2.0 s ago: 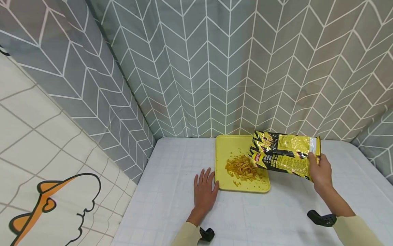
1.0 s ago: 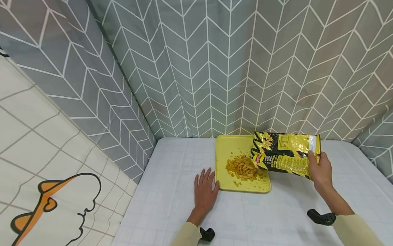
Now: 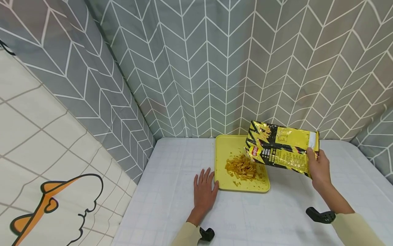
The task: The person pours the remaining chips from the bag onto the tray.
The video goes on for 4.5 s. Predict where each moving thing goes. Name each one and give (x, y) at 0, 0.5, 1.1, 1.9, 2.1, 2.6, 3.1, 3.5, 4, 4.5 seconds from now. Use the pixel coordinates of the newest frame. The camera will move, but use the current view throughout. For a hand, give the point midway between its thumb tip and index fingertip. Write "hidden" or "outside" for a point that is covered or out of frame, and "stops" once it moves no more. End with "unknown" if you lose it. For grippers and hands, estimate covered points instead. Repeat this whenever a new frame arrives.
yellow and black chip bag: (282, 146) (280, 152) (283, 147) (282, 148) (282, 148) (285, 154) (288, 160) (289, 159) (289, 158) (286, 156)

